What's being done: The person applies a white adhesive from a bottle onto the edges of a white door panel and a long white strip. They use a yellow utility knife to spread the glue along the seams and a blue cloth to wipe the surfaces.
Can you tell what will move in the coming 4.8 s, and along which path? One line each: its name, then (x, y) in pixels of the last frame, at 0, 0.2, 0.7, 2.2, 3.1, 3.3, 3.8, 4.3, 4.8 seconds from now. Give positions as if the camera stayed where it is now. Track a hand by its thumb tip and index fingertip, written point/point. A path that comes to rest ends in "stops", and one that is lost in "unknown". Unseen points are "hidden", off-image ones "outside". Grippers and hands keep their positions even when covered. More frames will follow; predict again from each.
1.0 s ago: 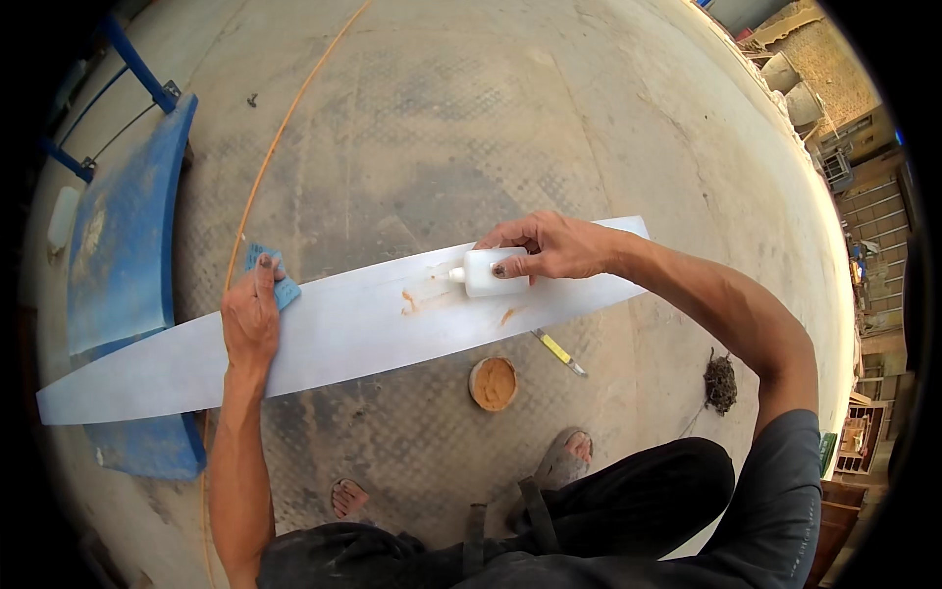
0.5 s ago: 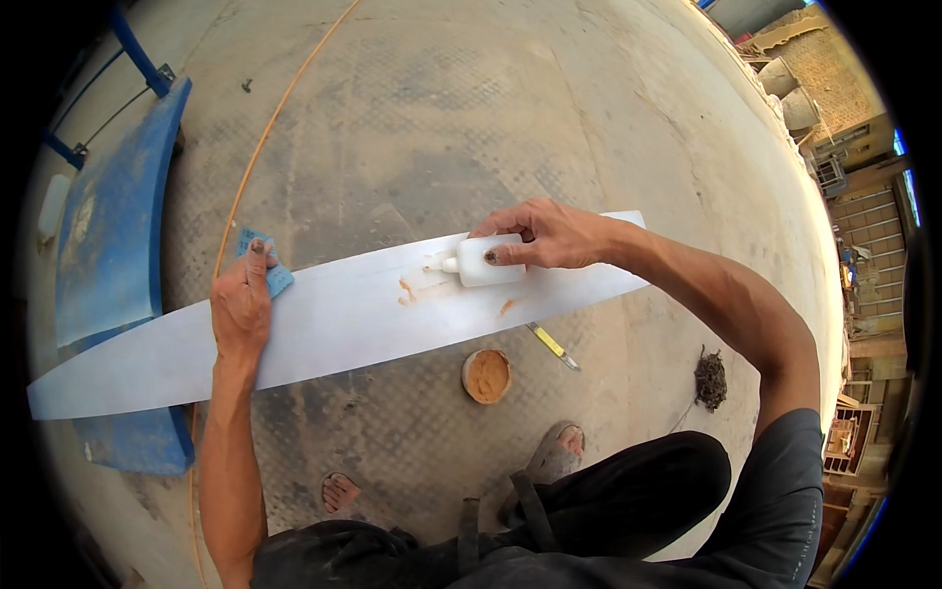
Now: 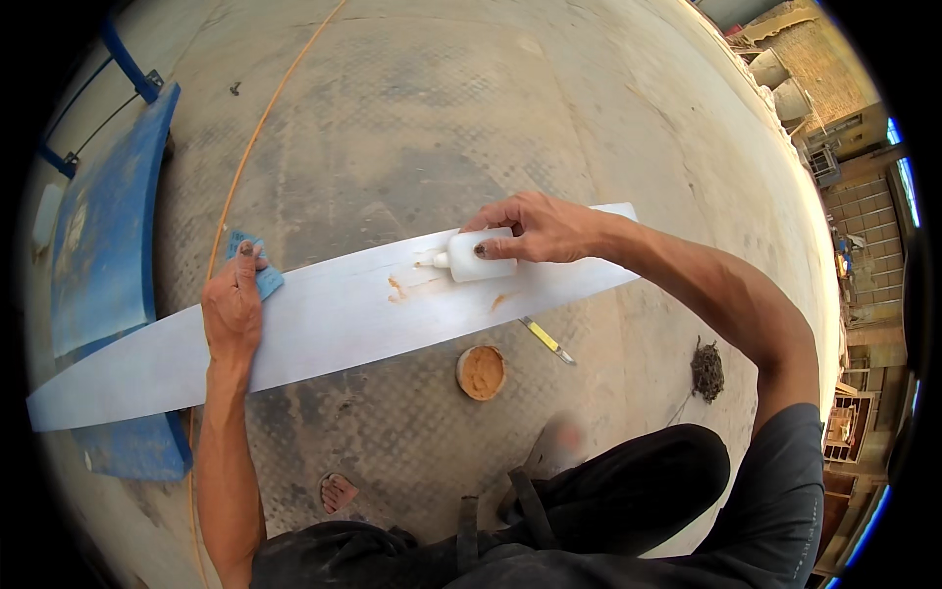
white glue bottle: (480, 255) (490, 254) (510, 251) (535, 249) (549, 248) (561, 247) (584, 245) (565, 247) (572, 261)
left hand: (249, 246)/(257, 257) (250, 245)/(258, 251) (245, 247)/(250, 250) (243, 246)/(249, 247) stops
right hand: (486, 252)/(469, 238) (496, 252)/(478, 239) (515, 250)/(498, 235) (541, 247)/(524, 232) (557, 246)/(539, 232) (569, 245)/(551, 231) (590, 242)/(571, 229) (572, 245)/(553, 230) (578, 258)/(560, 243)

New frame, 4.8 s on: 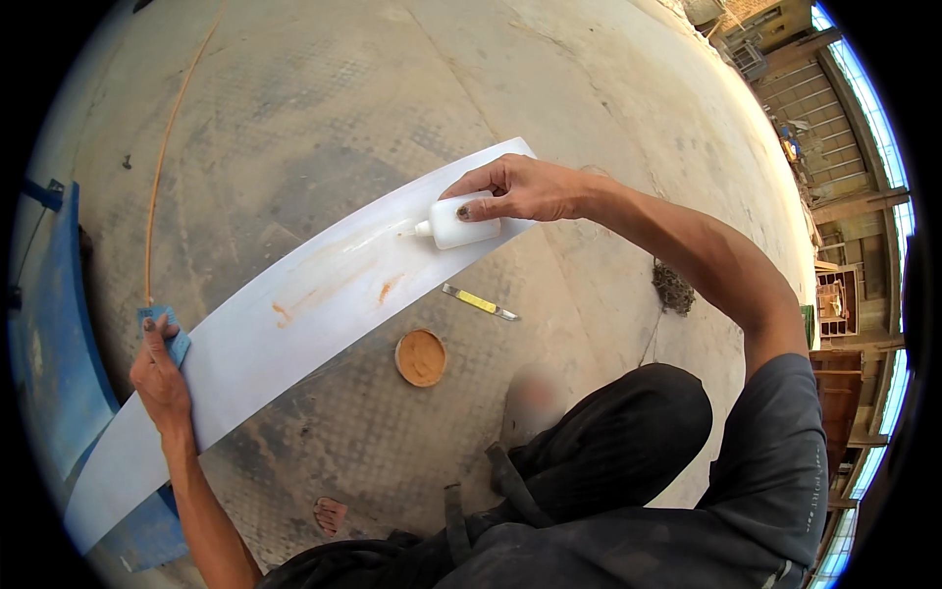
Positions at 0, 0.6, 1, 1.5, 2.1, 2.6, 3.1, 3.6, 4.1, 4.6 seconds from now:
white glue bottle: (462, 221) (449, 227) (477, 218) (491, 216) (492, 215) (512, 211) (504, 215) (500, 217) (534, 206) (534, 205)
right hand: (465, 217)/(446, 205) (452, 224)/(434, 214) (480, 214)/(462, 205) (494, 212)/(475, 201) (497, 209)/(477, 200) (518, 207)/(499, 196) (506, 209)/(489, 199) (506, 212)/(489, 203) (538, 202)/(518, 193) (539, 202)/(520, 193)

